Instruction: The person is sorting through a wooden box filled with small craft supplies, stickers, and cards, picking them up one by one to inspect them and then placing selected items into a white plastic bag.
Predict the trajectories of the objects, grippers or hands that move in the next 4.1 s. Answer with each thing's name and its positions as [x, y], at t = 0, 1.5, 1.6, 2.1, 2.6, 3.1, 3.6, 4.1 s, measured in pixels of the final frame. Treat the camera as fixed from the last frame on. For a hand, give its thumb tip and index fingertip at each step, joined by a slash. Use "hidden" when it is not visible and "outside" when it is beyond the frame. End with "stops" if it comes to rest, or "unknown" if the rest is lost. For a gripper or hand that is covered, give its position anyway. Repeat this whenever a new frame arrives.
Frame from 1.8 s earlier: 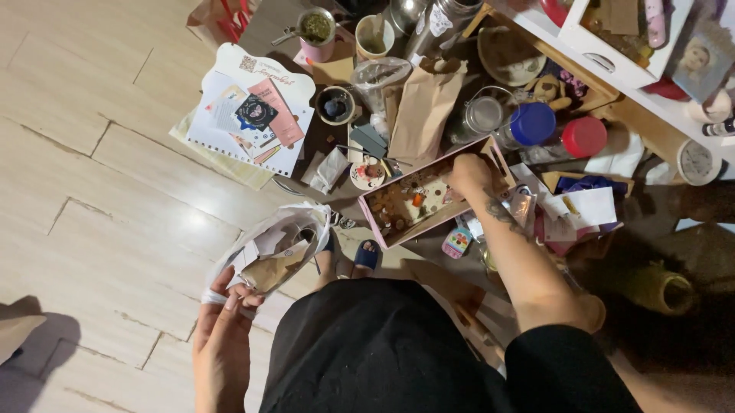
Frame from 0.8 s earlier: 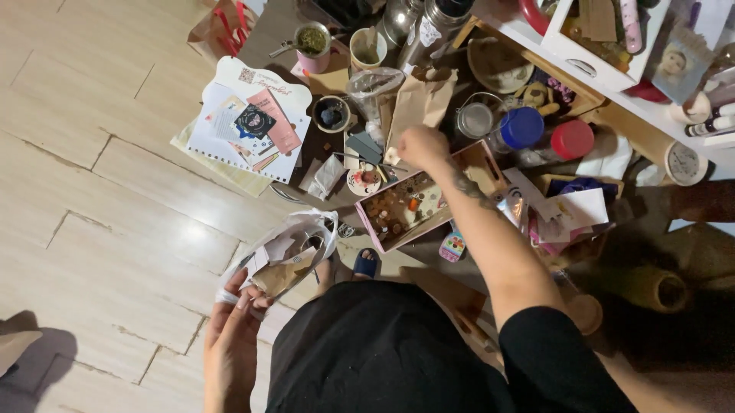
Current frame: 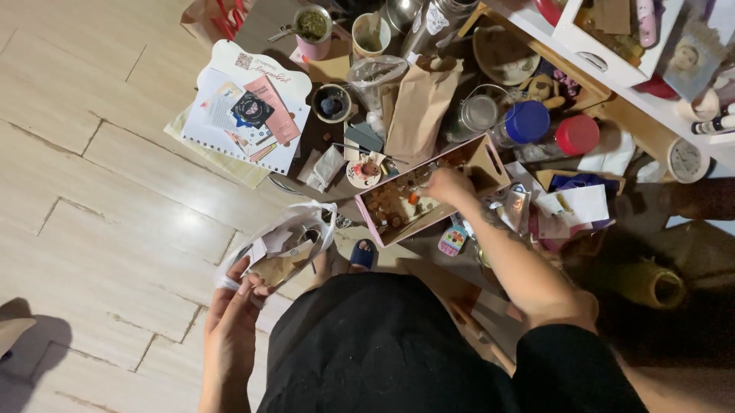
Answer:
white plastic bag with paper scraps: [280, 249] [290, 265] [294, 266] [301, 267] [312, 265] [307, 262] [286, 266] [292, 264]
small orange cap: [413, 198] hidden hidden hidden [404, 212] hidden hidden hidden
left hand: [246, 286]/[248, 262] [292, 323]/[234, 269] [291, 322]/[234, 270] [300, 325]/[251, 266] [315, 321]/[264, 261] [303, 322]/[249, 265] [286, 325]/[231, 274] [289, 325]/[234, 271]
right hand: [414, 193]/[436, 197] [453, 164]/[458, 164] [451, 163]/[464, 155] [453, 165]/[472, 164] [406, 214]/[404, 203] [422, 203]/[421, 199] [406, 211]/[408, 215] [412, 205]/[408, 204]

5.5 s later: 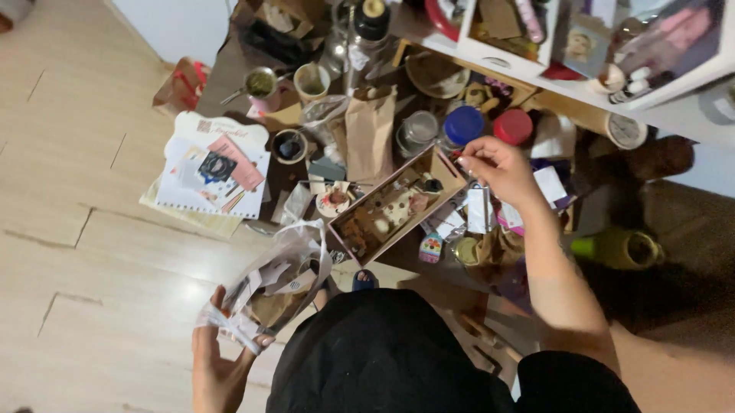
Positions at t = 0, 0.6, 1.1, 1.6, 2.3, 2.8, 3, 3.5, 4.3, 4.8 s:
white plastic bag with paper scraps: [273, 287] [276, 277] [289, 268] [267, 288] [259, 291] [257, 298] [262, 298] [251, 288] [264, 293] [292, 275]
small orange cap: hidden [233, 308] [251, 293] [233, 317] [215, 321] [210, 318] [208, 317] [203, 314] [209, 311] [242, 290]
tiny pale trinket: [462, 161] [634, 79] hidden hidden hidden hidden hidden hidden hidden hidden
flat pinkish-brown piece: [418, 202] [418, 202] [418, 202] [418, 202] [415, 203] [413, 204] [345, 249] [259, 302] [265, 307] [289, 291]
small black block: [432, 185] [432, 185] [432, 185] [432, 185] [432, 185] [432, 185] [432, 185] [432, 185] [424, 182] [462, 174]
left hand: [269, 339]/[217, 290] [234, 283]/[258, 279] [280, 324]/[221, 289] [268, 341]/[216, 307] [263, 345]/[205, 306] [281, 353]/[205, 306] [285, 352]/[208, 303] [270, 355]/[183, 307] [272, 353]/[193, 303] [288, 340]/[221, 284]
right hand: [463, 160]/[466, 158] [635, 75]/[638, 76] [620, 48]/[621, 48] [412, 204]/[435, 196] [397, 203]/[418, 200] [420, 202]/[405, 193] [342, 258]/[329, 247] [440, 176]/[423, 175] [433, 189]/[426, 172] [475, 169]/[470, 172]

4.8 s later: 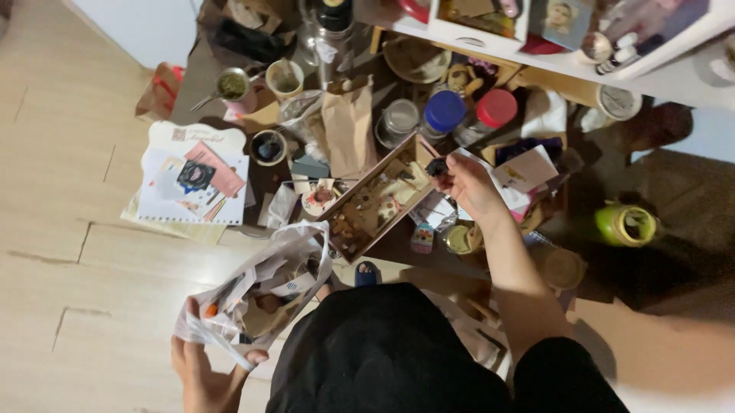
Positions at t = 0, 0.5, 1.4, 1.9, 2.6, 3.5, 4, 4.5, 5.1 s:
white plastic bag with paper scraps: [264, 289] [271, 279] [259, 306] [243, 329] [259, 295] [274, 280] [277, 291] [261, 301] [240, 308]
small orange cap: [211, 310] [224, 297] [205, 330] [186, 357] [205, 312] [227, 299] [224, 310] [213, 326] [198, 330]
flat pinkish-brown piece: [268, 303] [278, 289] [263, 317] [246, 344] [263, 305] [282, 293] [278, 304] [270, 313] [249, 313]
small black block: [436, 166] [571, 60] [561, 53] stops
thin dark metal strip: hidden hidden hidden [384, 181] [478, 142] [641, 77] hidden hidden hidden
left hand: [264, 356]/[188, 307] [278, 335]/[197, 294] [269, 373]/[186, 331] [255, 389]/[172, 350] [261, 359]/[184, 308] [276, 335]/[205, 290] [280, 342]/[203, 297] [269, 366]/[191, 324] [252, 376]/[178, 337]
right hand: [448, 161]/[443, 164] [564, 63]/[582, 67] [414, 174]/[409, 179] [393, 191]/[391, 177] [490, 143]/[502, 131] [640, 75]/[672, 64] unknown

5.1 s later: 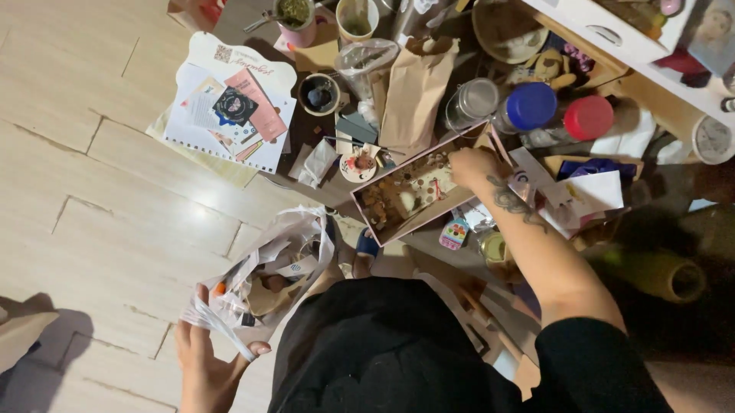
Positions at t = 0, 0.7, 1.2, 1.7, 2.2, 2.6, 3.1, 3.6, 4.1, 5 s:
white plastic bag with paper scraps: [266, 275] [263, 263] [281, 252] [278, 265] [282, 280] [282, 282] [291, 293] [305, 303] [328, 307] [339, 308]
small orange cap: [219, 289] [212, 274] [233, 262] [231, 279] [233, 297] [233, 302] [235, 308] [248, 318] hidden hidden
flat pinkish-brown piece: [273, 282] [266, 273] [287, 261] [286, 273] [286, 290] [287, 293] [291, 305] [303, 317] hidden hidden
thin wire pin: hidden [449, 175] outside hidden hidden hidden hidden hidden hidden hidden
left hand: [266, 349]/[199, 292] [261, 332]/[197, 273] [277, 323]/[212, 260] [278, 333]/[205, 280] [282, 345]/[211, 296] [280, 350]/[209, 299] [288, 361]/[218, 303] [304, 368]/[235, 311] [320, 375]/[266, 306] [330, 319]/[342, 278]
right hand: [456, 174]/[463, 178] [447, 180]/[451, 179] outside unknown

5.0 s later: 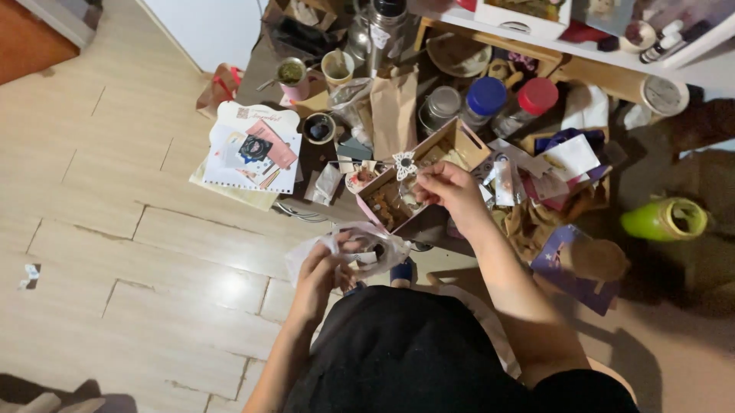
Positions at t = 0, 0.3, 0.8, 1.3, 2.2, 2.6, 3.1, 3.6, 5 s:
white plastic bag with paper scraps: [350, 252] [358, 249] [371, 247] [373, 245] [372, 232] [366, 222] [369, 239] [355, 240] [365, 252]
gold filigree ornament: [404, 165] [385, 184] [388, 186] [412, 155] [467, 140] [470, 64] hidden hidden [401, 42]
bent wire holder: [408, 195] [392, 209] [388, 208] [381, 200] [356, 212] [339, 213] [331, 225] [328, 229] [339, 234]
left hand: [343, 256]/[350, 232] [392, 218]/[387, 217] [397, 212]/[393, 214] [392, 217]/[388, 219] [360, 222]/[358, 233] [342, 231]/[342, 242] [336, 240]/[341, 245] [333, 242]/[337, 250] [341, 251]/[347, 257]
right hand: [417, 177]/[419, 174] [398, 194]/[403, 189] [401, 184]/[398, 184] [422, 157]/[423, 156] [470, 131]/[474, 128] [477, 61]/[479, 61] outside outside [413, 34]/[414, 31]

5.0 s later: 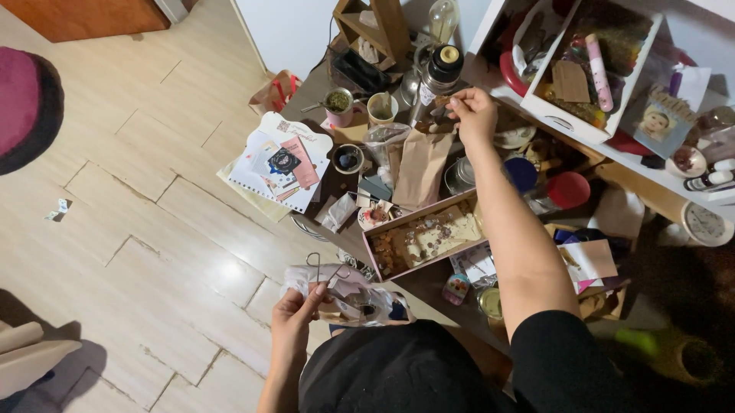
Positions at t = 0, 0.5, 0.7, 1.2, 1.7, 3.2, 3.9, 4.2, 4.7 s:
white plastic bag with paper scraps: [345, 295] [346, 292] [345, 290] [353, 286] [348, 296] [402, 305] [371, 282] [357, 281] [351, 282]
gold filigree ornament: [442, 103] [440, 103] [457, 132] [476, 163] [467, 163] [477, 166] stops
bent wire holder: [325, 271] [328, 269] [325, 269] [337, 266] [333, 271] [716, 258] hidden hidden hidden
left hand: [322, 287]/[326, 294] [325, 285]/[330, 288] [323, 285]/[327, 288] [331, 284]/[334, 290] [329, 288]/[332, 296] [367, 291]/[375, 293] [337, 298]/[342, 294] [332, 301]/[336, 300] [333, 308]/[336, 305]
right hand: [453, 101]/[454, 99] [450, 104]/[453, 102] [466, 134]/[466, 131] [487, 162]/[483, 158] [472, 163]/[478, 159] [701, 265]/[704, 267] unknown

